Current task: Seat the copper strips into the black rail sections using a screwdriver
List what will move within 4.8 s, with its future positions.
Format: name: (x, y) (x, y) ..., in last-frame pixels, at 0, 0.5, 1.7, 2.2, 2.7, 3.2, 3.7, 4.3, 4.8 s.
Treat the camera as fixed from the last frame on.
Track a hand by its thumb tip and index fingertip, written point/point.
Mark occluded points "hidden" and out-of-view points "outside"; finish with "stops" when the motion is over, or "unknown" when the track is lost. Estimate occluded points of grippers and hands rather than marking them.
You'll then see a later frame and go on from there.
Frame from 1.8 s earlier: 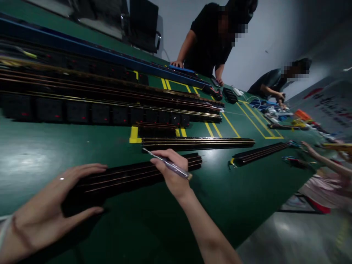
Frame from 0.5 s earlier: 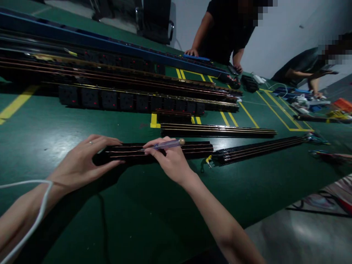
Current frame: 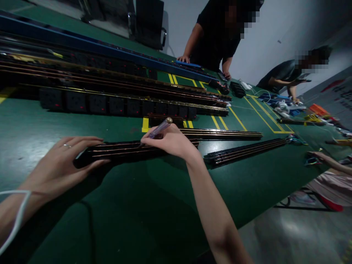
clear-handled screwdriver: (157, 132) (179, 132) (205, 133) (215, 134) (169, 133) (137, 147) (159, 139) (182, 138) (197, 137)
short black rail with copper strips: (140, 150) (141, 148) (141, 149) (141, 149) (150, 152) (153, 151) (152, 151) (149, 152) (147, 152)
left hand: (105, 158)/(103, 143) (102, 156)/(99, 141) (101, 156)/(97, 142) (101, 158)/(98, 142) (108, 165)/(107, 150) (107, 165)/(107, 149) (106, 162)/(106, 146) (106, 162)/(105, 146) (103, 163)/(103, 146)
right hand: (140, 139)/(143, 142) (166, 141)/(165, 141) (191, 142)/(189, 140) (201, 140)/(199, 139) (153, 139)/(151, 139) (115, 159)/(117, 158) (142, 153)/(141, 153) (169, 149)/(168, 148) (184, 148)/(182, 147)

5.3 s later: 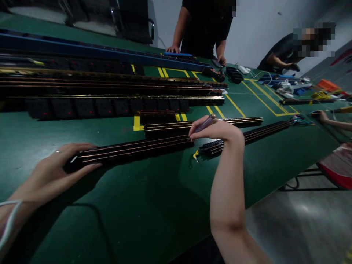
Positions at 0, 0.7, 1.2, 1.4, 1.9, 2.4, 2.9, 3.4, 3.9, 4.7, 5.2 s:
clear-handled screwdriver: (202, 126) (147, 126) (107, 155) (122, 144) (142, 134) (153, 134) (181, 128) (208, 124) (131, 148) (143, 132) (147, 93)
short black rail with copper strips: (137, 150) (149, 148) (149, 146) (150, 146) (146, 147) (143, 147) (142, 149) (142, 149) (146, 147) (166, 131) (169, 96)
left hand: (95, 164)/(94, 148) (98, 163)/(97, 148) (97, 162)/(96, 149) (98, 163)/(97, 149) (98, 162)/(97, 149) (98, 162)/(96, 148) (97, 163)/(95, 147) (97, 163)/(95, 147) (100, 157)/(100, 144) (86, 154)/(99, 143) unknown
right hand: (189, 139)/(189, 138) (126, 134)/(131, 135) (88, 164)/(91, 164) (101, 156)/(104, 157) (120, 148)/(125, 150) (139, 149)/(141, 148) (170, 141)/(170, 141) (193, 133)/(195, 134) (117, 154)/(125, 138) (131, 135)/(129, 120) (144, 90)/(143, 83)

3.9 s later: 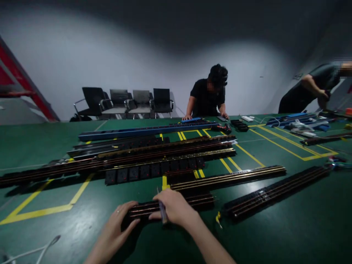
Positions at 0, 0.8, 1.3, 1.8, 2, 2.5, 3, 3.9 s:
clear-handled screwdriver: (162, 209) (171, 193) (172, 159) (222, 179) (225, 182) (235, 202) outside (209, 196)
short black rail with copper strips: (172, 207) (188, 189) (187, 156) (186, 152) stops
long black rail with brass-colored strips: (231, 179) (231, 179) (231, 179) (232, 178) (235, 178) (234, 191) outside (213, 188)
left hand: (139, 218)/(139, 204) (129, 215)/(137, 203) unknown
right hand: (153, 215)/(158, 199) (162, 196)/(161, 183) (170, 157)/(170, 152) (218, 191)/(216, 172) (219, 191)/(218, 176) (222, 204)/(219, 186) outside/(217, 256) (199, 194)/(199, 185)

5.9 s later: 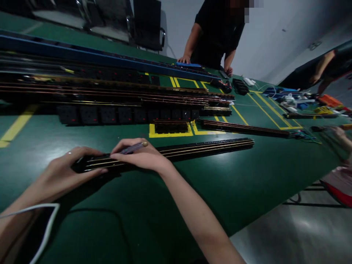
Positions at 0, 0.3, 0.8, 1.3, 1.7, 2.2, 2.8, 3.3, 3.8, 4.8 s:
clear-handled screwdriver: (129, 150) (138, 146) (153, 140) (153, 141) (152, 144) (148, 145) (155, 141) (159, 141) (167, 138) (196, 140)
long black rail with brass-colored strips: hidden (190, 149) (187, 148) (176, 150) (172, 151) (156, 155) (143, 159) (131, 158) (127, 155) (132, 155)
right hand: (110, 156)/(112, 156) (117, 151)/(124, 153) (133, 145)/(138, 148) (130, 148)/(136, 149) (133, 150)/(135, 150) (131, 151)/(134, 152) (137, 149)/(140, 151) (144, 151)/(145, 152) (154, 145)/(153, 147) (184, 142)/(182, 145)

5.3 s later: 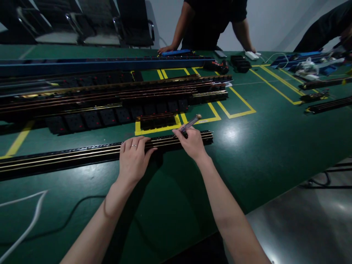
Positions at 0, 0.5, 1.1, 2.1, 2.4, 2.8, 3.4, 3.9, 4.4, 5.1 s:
clear-handled screwdriver: (188, 125) (198, 122) (221, 119) (164, 151) (145, 158) (96, 166) (134, 147) (160, 144) (158, 148) (175, 135)
long black rail with brass-colored strips: (107, 154) (108, 153) (115, 151) (174, 146) (179, 144) (178, 144) (173, 146) (178, 146) (173, 151) (150, 151)
left hand: (153, 147)/(149, 138) (151, 147)/(146, 137) (109, 154)/(103, 138) (83, 177)/(80, 161) (87, 180)/(86, 166) (96, 177)/(92, 166) (104, 173)/(97, 154) (143, 160)/(135, 149) (142, 161)/(138, 149) (130, 158)/(126, 150)
right hand: (173, 130)/(175, 135) (186, 124)/(187, 130) (210, 120)/(209, 125) (151, 143)/(153, 139) (119, 157)/(118, 161) (66, 170)/(88, 170) (113, 149)/(128, 156) (144, 143)/(155, 150) (143, 145)/(153, 152) (160, 136)/(167, 146)

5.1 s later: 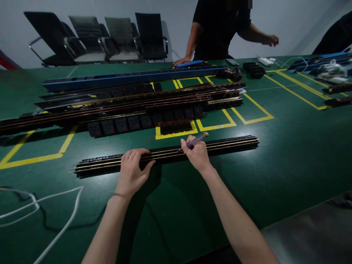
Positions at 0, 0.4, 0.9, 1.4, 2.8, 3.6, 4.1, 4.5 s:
clear-handled screwdriver: (194, 141) (190, 145) (197, 141) (197, 143) (202, 139) (205, 138) (212, 134) (172, 166)
long black rail with brass-colored strips: (171, 155) (165, 155) (159, 154) (146, 157) (129, 154) (98, 159) (101, 158) (119, 158)
left hand: (153, 161)/(150, 154) (158, 160)/(160, 149) (151, 159)/(152, 147) (146, 158)/(144, 149) (150, 158)/(152, 146) (154, 159)/(154, 147) (133, 158)/(130, 146) (152, 161)/(151, 144)
right hand: (181, 141)/(186, 150) (178, 144)/(184, 152) (184, 140)/(189, 149) (184, 140)/(189, 149) (186, 137)/(191, 146) (191, 136)/(194, 146) (198, 132)/(200, 142) (162, 157)/(160, 148)

